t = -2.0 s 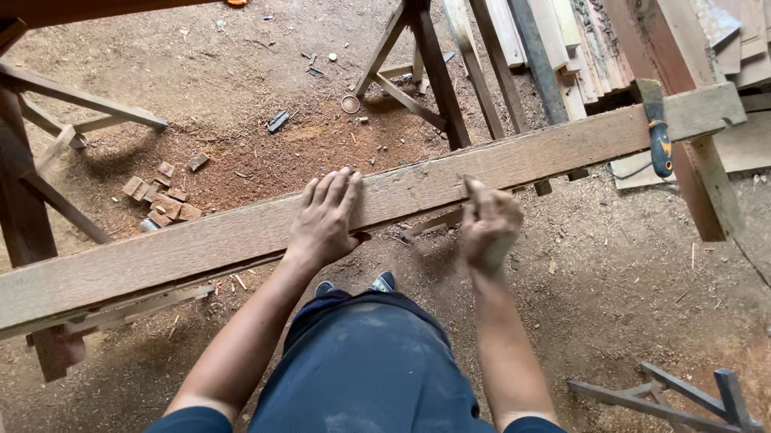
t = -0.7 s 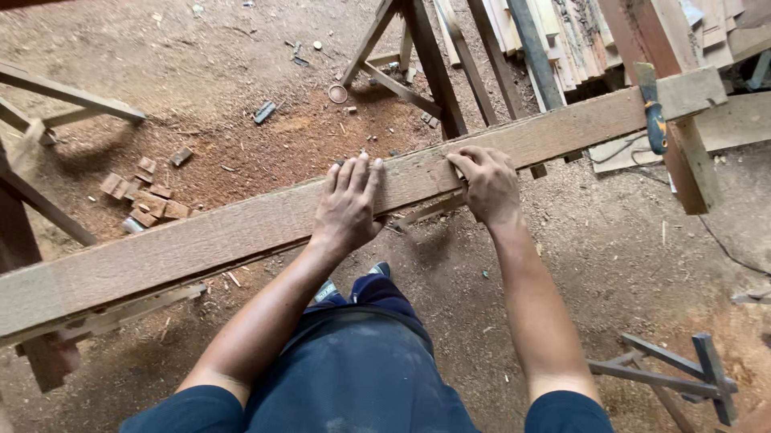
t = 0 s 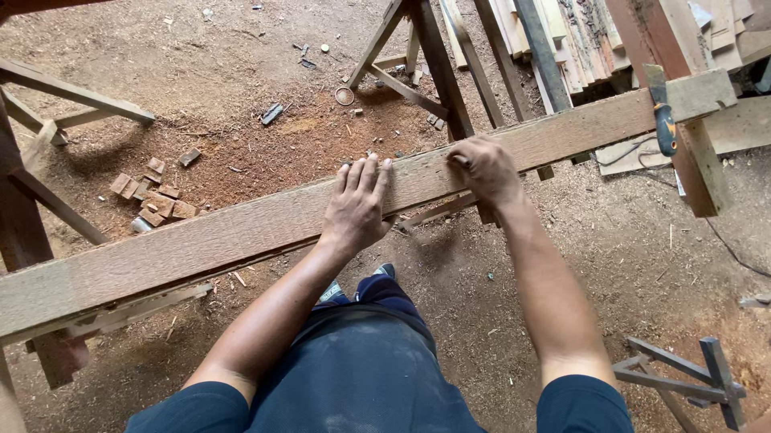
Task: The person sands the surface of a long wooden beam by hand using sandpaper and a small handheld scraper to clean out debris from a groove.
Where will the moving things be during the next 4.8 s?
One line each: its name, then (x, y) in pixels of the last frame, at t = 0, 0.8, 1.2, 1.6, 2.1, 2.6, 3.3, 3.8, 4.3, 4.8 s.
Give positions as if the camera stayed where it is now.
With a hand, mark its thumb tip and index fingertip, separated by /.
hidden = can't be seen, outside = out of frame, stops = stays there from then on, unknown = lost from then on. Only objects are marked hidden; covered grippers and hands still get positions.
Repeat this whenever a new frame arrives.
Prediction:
folded piece of sandpaper: (458, 162) (452, 163) (455, 150) (457, 147) (453, 170) (454, 171) (446, 170) (439, 171) (441, 170) (451, 183)
right hand: (444, 154)/(447, 155) (449, 149)/(451, 154) (446, 145)/(450, 149) (450, 147)/(452, 151) (444, 171)/(446, 171) (448, 176)/(455, 178) (442, 167)/(446, 172) (438, 168)/(443, 171) (439, 168)/(441, 173) (446, 180)/(449, 182)

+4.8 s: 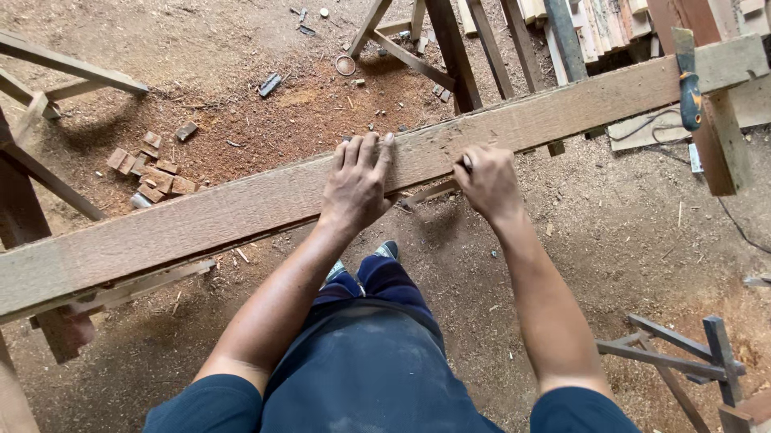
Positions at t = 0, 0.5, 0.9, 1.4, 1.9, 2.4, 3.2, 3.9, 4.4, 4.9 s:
putty scraper with teal and orange handle: (689, 81) (689, 81) (689, 81) (689, 81) (689, 81) (689, 81) (689, 81) (689, 81) (671, 99) (584, 35)
folded piece of sandpaper: (465, 162) (461, 166) (519, 155) (462, 162) hidden hidden (564, 125) hidden hidden (682, 110)
left hand: (396, 196)/(386, 135) (395, 201)/(384, 135) (444, 216)/(448, 150) (397, 157)/(376, 131) (391, 160)/(379, 138) (372, 170)/(370, 125) (413, 219)/(397, 140) (533, 133)/(523, 105) (646, 144)/(686, 139) (573, 65)/(584, 35)
right hand: (461, 158)/(463, 161) (464, 168)/(467, 170) (519, 143)/(514, 142) (441, 160)/(443, 136) (422, 180)/(422, 153) (421, 176)/(413, 138) (534, 121)/(562, 97) (517, 158)/(535, 120) (562, 147)/(561, 142) (656, 103)/(678, 87)

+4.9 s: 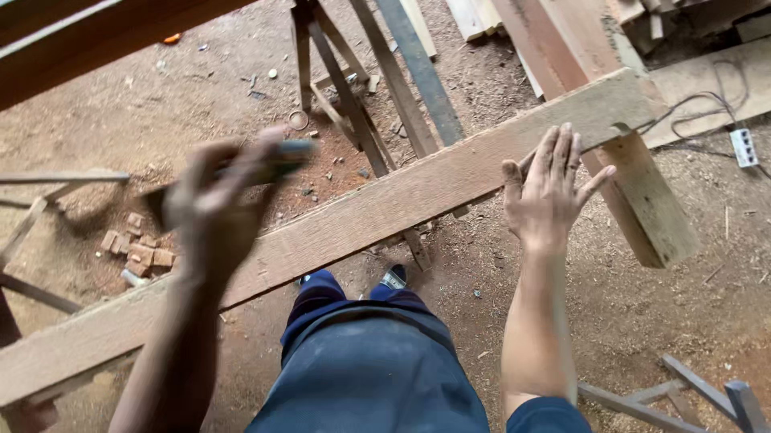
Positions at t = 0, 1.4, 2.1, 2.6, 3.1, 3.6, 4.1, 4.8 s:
putty scraper with teal and orange handle: (235, 174) (109, 347) stops
folded piece of sandpaper: (530, 162) (375, 256) (547, 147) (549, 143) (518, 157) (485, 153) (423, 206) (487, 203)
left hand: (294, 179)/(283, 150) (309, 289)/(269, 232) (337, 292)/(301, 224) (337, 287)/(300, 224) (347, 284)/(320, 221) (346, 282)/(313, 217) (348, 279)/(315, 215) (343, 276)/(311, 213)
right hand: (484, 164)/(531, 127) (357, 277)/(376, 214) (499, 146)/(546, 119) (488, 155)/(542, 123) (474, 167)/(505, 151) (429, 159)/(461, 143) (420, 199)/(442, 156) (428, 234)/(485, 167)

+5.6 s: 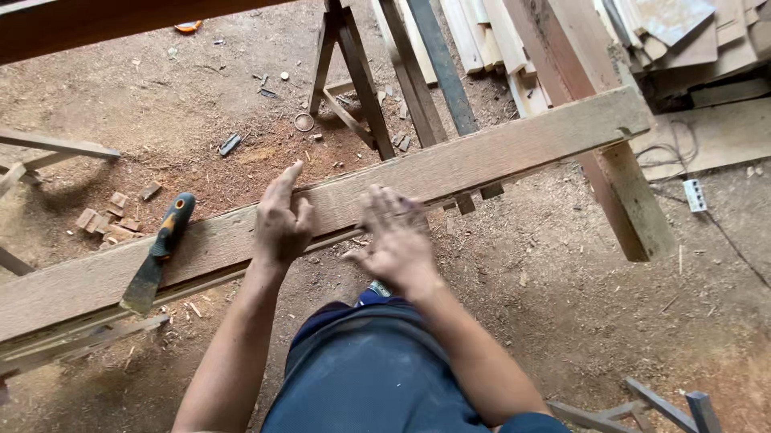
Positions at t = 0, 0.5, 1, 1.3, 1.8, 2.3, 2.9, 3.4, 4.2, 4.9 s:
folded piece of sandpaper: (404, 210) (348, 196) (343, 196) (482, 157) (487, 183) (497, 182) (585, 127) (538, 138) (522, 158) (545, 164)
left hand: (302, 195)/(297, 162) (304, 189)/(299, 177) (286, 189)/(290, 176) (308, 202)/(305, 184) (308, 203)/(300, 184) (316, 203)/(297, 175) (486, 207)/(465, 158) (494, 170)/(469, 135) (494, 174)/(473, 134) (491, 170)/(474, 132)
right hand: (346, 246)/(377, 192) (320, 240)/(322, 191) (322, 218)/(327, 191) (447, 161)/(473, 136) (460, 180)/(493, 149) (473, 166)/(481, 156) (579, 125)/(588, 115) (535, 127)/(544, 104) (521, 161)/(519, 124) (538, 176)/(544, 143)

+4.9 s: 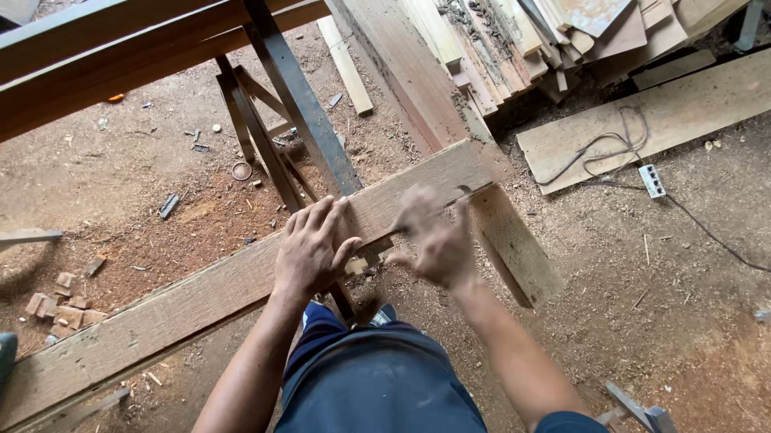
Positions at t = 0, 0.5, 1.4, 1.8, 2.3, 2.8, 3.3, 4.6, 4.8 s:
folded piece of sandpaper: (412, 223) (455, 194) (430, 216) (454, 187) (388, 230) (438, 196) (469, 177) (390, 209) (393, 211)
left hand: (358, 236)/(338, 197) (360, 236)/(339, 197) (359, 239)/(336, 199) (356, 238)/(334, 195) (358, 245)/(338, 191) (371, 257)/(341, 191) (403, 244)/(369, 175) (385, 229)/(386, 188) (395, 235)/(389, 205)
right hand: (395, 243)/(417, 195) (423, 223)/(464, 169) (429, 205)/(423, 207) (424, 195)/(422, 200) (391, 225)/(394, 220) (430, 194)/(432, 192) (467, 174)/(472, 170) (392, 239)/(385, 219) (427, 193)/(417, 188)

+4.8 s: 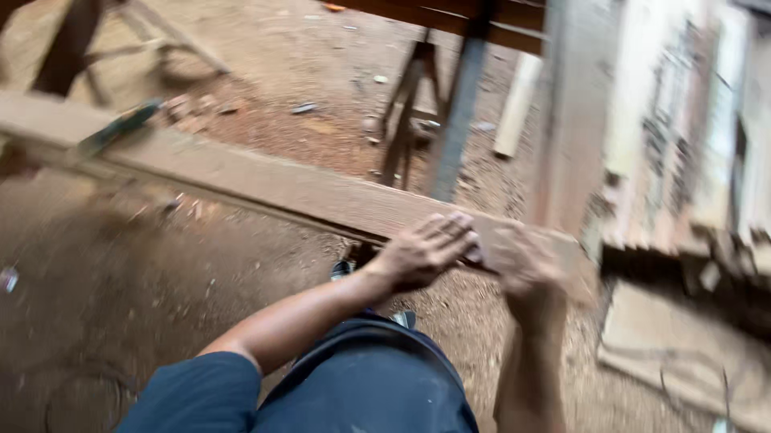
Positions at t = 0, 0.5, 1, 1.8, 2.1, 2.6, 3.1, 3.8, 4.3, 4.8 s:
folded piece of sandpaper: (467, 238) (277, 170) (437, 220) (378, 180) (514, 237) (529, 237) (448, 214) (512, 233) (447, 205) (441, 202)
left hand: (453, 257)/(468, 230) (269, 177)/(273, 161) (425, 226)/(420, 227) (386, 178)/(370, 161) (492, 235)/(508, 221) (515, 245)/(527, 225) (450, 218)/(444, 213) (501, 234)/(517, 230) (448, 207)/(448, 208) (444, 206)/(442, 192)
right hand: (507, 247)/(502, 237) (549, 234)/(546, 214) (537, 222)/(538, 213) (546, 205)/(532, 193) (553, 205)/(527, 200) (556, 212)/(527, 205) (587, 228)/(533, 204) (506, 260)/(558, 203) (504, 260)/(556, 208) (503, 258)/(557, 210)

